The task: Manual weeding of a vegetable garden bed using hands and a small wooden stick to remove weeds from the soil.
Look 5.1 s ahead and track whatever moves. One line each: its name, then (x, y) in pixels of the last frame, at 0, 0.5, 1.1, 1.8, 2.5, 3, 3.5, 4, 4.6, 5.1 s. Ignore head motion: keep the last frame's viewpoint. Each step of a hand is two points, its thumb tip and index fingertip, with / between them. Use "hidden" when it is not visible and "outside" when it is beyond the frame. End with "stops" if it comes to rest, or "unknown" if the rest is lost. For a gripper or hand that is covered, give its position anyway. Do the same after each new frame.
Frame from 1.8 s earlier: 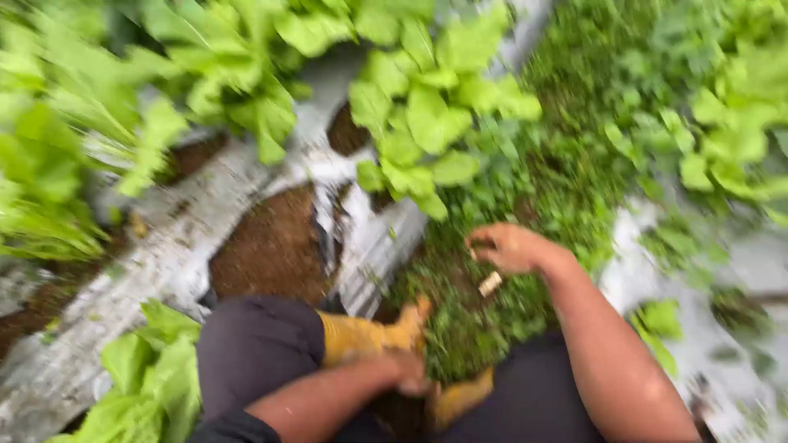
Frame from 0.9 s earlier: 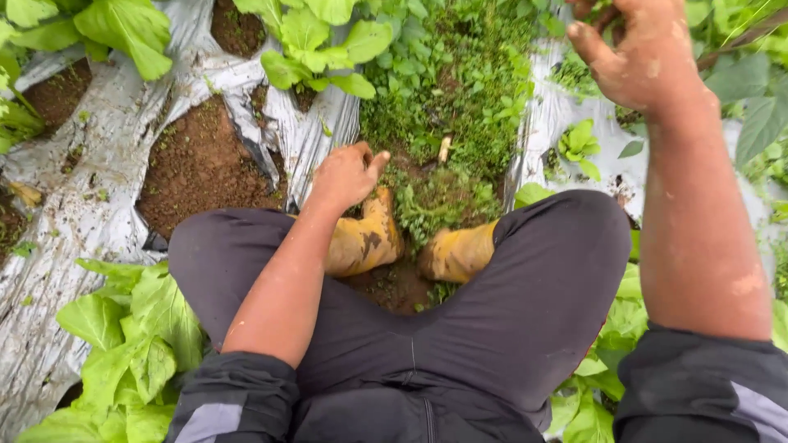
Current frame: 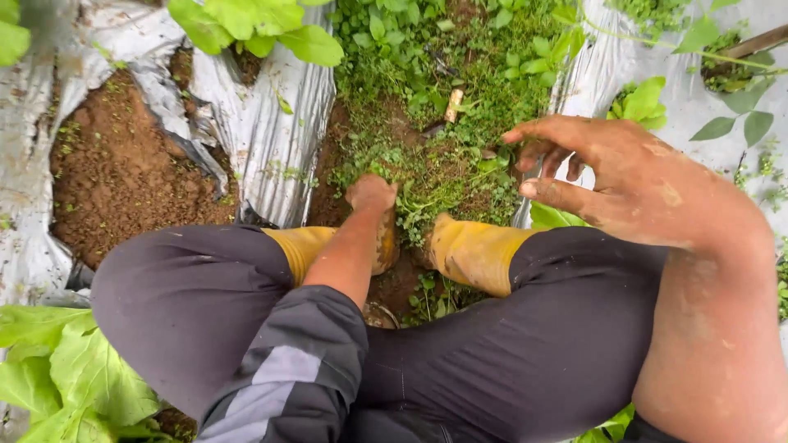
small hand hoe with wooden handle: (454, 105) (454, 105) (457, 105) (474, 3) (398, 93) (389, 97) (391, 93) (392, 109) (398, 112) (417, 102)
left hand: (398, 184)/(375, 195) (409, 129)/(382, 122) (305, 115)/(306, 105) (306, 94)/(302, 85) (310, 126)/(281, 96) (307, 142)/(278, 111) (307, 139)/(281, 109) (308, 135)/(281, 108) (309, 133)/(283, 101) (311, 128)/(289, 91)
right hand: (522, 188)/(504, 134) (502, 179)/(481, 134) (461, 109)/(458, 112) outside (406, 66)/(398, 73) (400, 68)/(380, 69) (399, 65)/(386, 72) (398, 86)/(392, 96) (400, 83)/(389, 98) (419, 85)/(411, 80)

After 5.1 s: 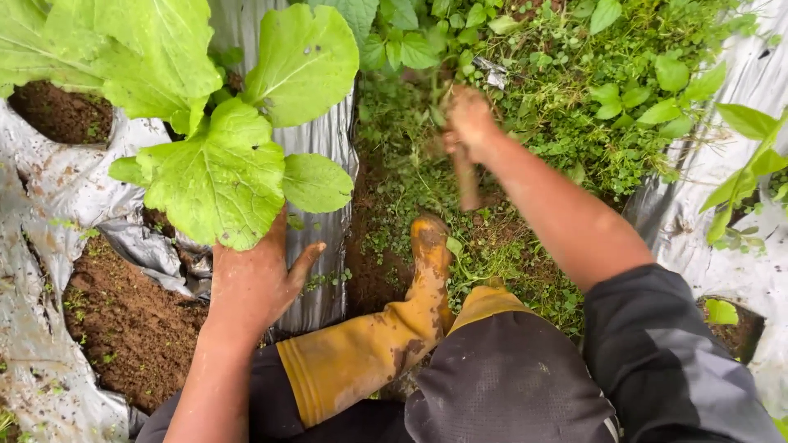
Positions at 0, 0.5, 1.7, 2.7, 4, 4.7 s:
small hand hoe with wooden handle: (457, 126) (457, 118) (453, 124) (463, 134) (470, 163) (451, 139)
right hand: (458, 105)/(447, 94) (461, 100)/(441, 99) (443, 97)/(438, 114) (464, 125)/(460, 155) (445, 145)/(454, 159) (442, 119)/(439, 135)

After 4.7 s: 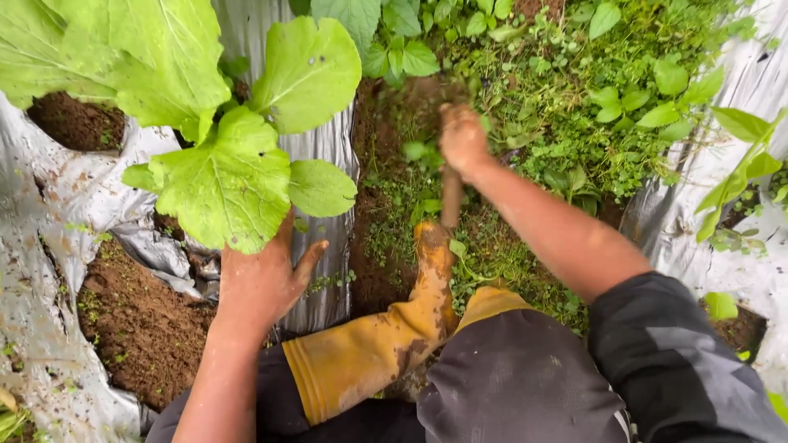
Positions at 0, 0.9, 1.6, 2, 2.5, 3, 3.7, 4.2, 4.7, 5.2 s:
small hand hoe with wooden handle: (453, 141) (457, 180) (470, 187) stops
small leafy mustard plant: (217, 123) (217, 123) (217, 123) (156, 101) (196, 136) (156, 165) stops
left hand: (327, 242)/(291, 207) (331, 239)/(291, 205) (325, 226)/(307, 213) (229, 192)/(211, 142) (321, 223)/(326, 186) (267, 199)/(215, 156) (273, 193)/(214, 150) (273, 195)/(213, 153) (270, 197)/(187, 145) (276, 197)/(203, 154)
right hand: (444, 122)/(441, 138) (446, 174)/(447, 189) (455, 190)/(455, 165) (425, 161)/(424, 136) (198, 181)/(189, 170) (144, 5)/(148, 41) (223, 81)/(166, 86) (294, 67)/(250, 105) (308, 89)/(245, 82) (189, 91)/(195, 71)

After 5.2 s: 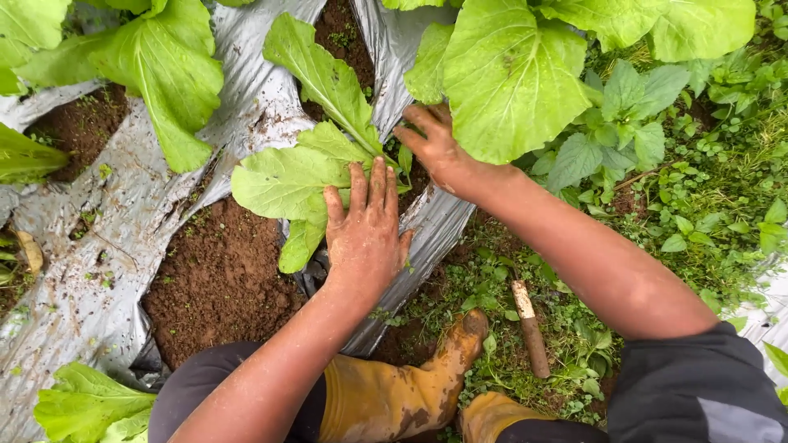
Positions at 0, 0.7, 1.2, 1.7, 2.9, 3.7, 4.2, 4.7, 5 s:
small leafy mustard plant: (325, 156) (327, 160) (324, 165) (315, 190) (323, 201) (324, 202) (351, 193) stops
left hand: (410, 232)/(389, 173) (412, 234)/(387, 178) (413, 220)/(391, 154) (408, 221)/(375, 167) (402, 232)/(371, 181) (405, 232)/(371, 180) (457, 290)/(453, 265) (436, 335)/(435, 301) (431, 347)/(441, 299)
right hand: (402, 129)/(404, 117) (403, 152)/(395, 141) (418, 162)/(414, 158) (392, 163)/(396, 144) (393, 163)/(406, 149) (490, 215)/(477, 210) (390, 104)/(387, 95) (376, 34)/(378, 41) (367, 57)/(351, 38)

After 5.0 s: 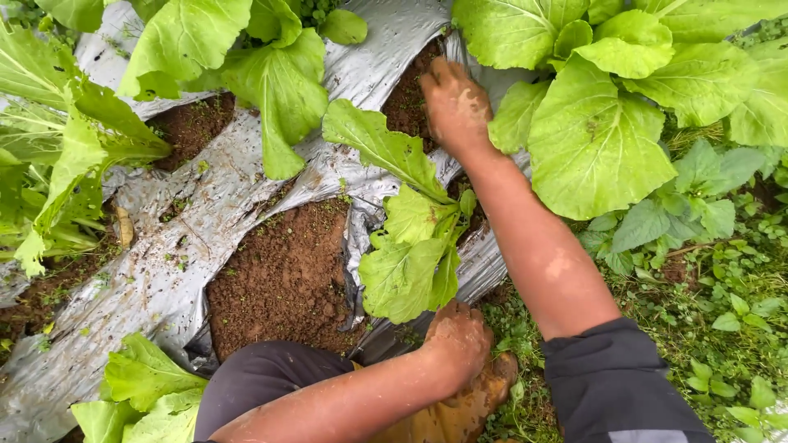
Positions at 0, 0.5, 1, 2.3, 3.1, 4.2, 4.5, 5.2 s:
small hand hoe with wooden handle: (555, 356) (555, 356) (555, 356) (555, 356) (555, 359) (651, 256) (638, 228) (642, 237)
tall dark green broadleaf weed: (683, 197) (683, 197) (683, 197) (654, 242) outside stops
left hand: (460, 383)/(474, 336) (479, 356)/(482, 319) (474, 341)/(476, 315) (474, 320)/(491, 268) (477, 323)/(495, 269) (486, 328)/(501, 269) stops
right hand: (440, 99)/(430, 81) (482, 212)/(476, 219) (547, 311)/(549, 300) (564, 260)/(557, 265) (550, 361)/(560, 352) (648, 255)/(634, 256) (666, 213)/(633, 220) (660, 233)/(639, 231)

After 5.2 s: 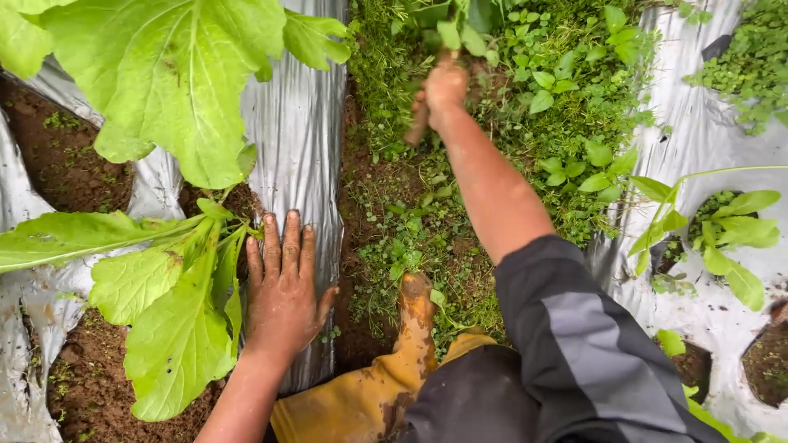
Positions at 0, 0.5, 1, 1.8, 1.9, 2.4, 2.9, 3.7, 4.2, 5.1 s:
small hand hoe with wooden handle: (440, 80) (450, 170) (443, 163) (439, 214) (452, 206) (473, 197) (486, 156) (448, 188) (437, 135) (382, 98)
right hand: (449, 64)/(431, 77) (450, 153)/(435, 171) (441, 149)/(433, 165) (438, 198)/(434, 216) (444, 194)/(446, 214) (464, 202)/(466, 215) (485, 142)/(478, 158) (446, 173)/(439, 201) (445, 109)/(426, 142) (385, 95)/(375, 98)

